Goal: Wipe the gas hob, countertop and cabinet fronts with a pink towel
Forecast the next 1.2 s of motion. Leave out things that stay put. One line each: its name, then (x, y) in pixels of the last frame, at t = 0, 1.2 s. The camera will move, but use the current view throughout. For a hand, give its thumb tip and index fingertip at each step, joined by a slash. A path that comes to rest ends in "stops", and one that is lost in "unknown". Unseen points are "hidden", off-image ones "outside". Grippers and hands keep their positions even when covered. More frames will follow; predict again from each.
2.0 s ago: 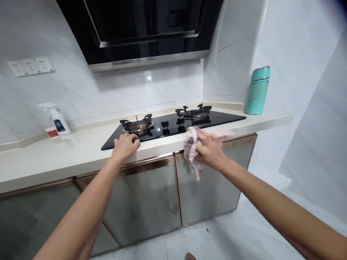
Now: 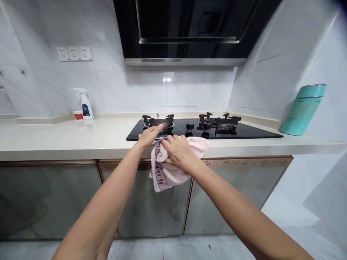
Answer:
pink towel with purple stripe: (171, 163) (175, 178)
left hand: (161, 124)/(163, 133) (167, 133)/(163, 139)
right hand: (162, 158)/(164, 145) (176, 178)/(165, 173)

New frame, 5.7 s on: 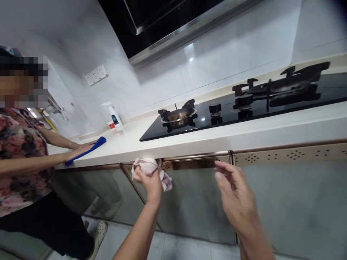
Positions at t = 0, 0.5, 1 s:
pink towel with purple stripe: hidden (204, 183) (246, 169)
right hand: (218, 174)/(215, 164) (198, 180)/(210, 160) (231, 172)/(263, 162)

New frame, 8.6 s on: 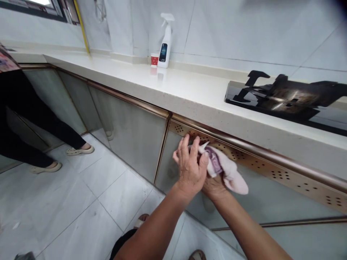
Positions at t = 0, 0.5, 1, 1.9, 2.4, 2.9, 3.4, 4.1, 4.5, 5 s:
pink towel with purple stripe: (220, 166) (267, 194) (237, 157) (244, 171) (224, 165) (266, 173) (184, 135) (216, 164) (202, 166) (195, 159)
left hand: (205, 154)/(198, 138) (210, 157)/(204, 138) (201, 156)/(192, 146) (235, 188)/(236, 163) (231, 178)/(223, 152) (280, 200)/(285, 178) (190, 139)/(180, 120) (217, 174)/(219, 161) (204, 175)/(199, 162) (204, 169)/(188, 149)
right hand: (194, 170)/(185, 158) (240, 198)/(234, 187) (206, 156)/(209, 146) (298, 187)/(332, 180) (331, 197)/outside (342, 202)/outside (322, 197)/outside (315, 194)/outside (312, 194)/outside (304, 192)/outside

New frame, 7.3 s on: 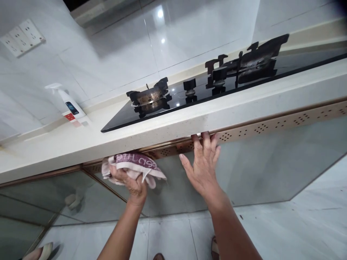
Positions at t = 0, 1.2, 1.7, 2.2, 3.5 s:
pink towel with purple stripe: (133, 168) (138, 178) (149, 181) (161, 186) (149, 173)
left hand: (139, 168)/(122, 159) (145, 177)/(133, 172) unknown

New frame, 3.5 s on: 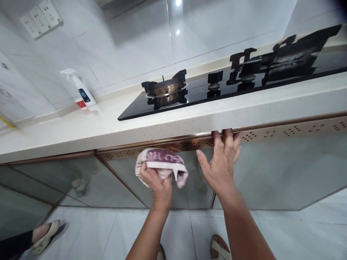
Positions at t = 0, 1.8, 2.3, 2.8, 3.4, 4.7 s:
pink towel with purple stripe: (161, 165) (125, 172) (156, 172) (147, 170) (137, 167) (135, 169)
left hand: (165, 172)/(157, 160) (130, 169)/(117, 171) (165, 175)/(148, 168) unknown

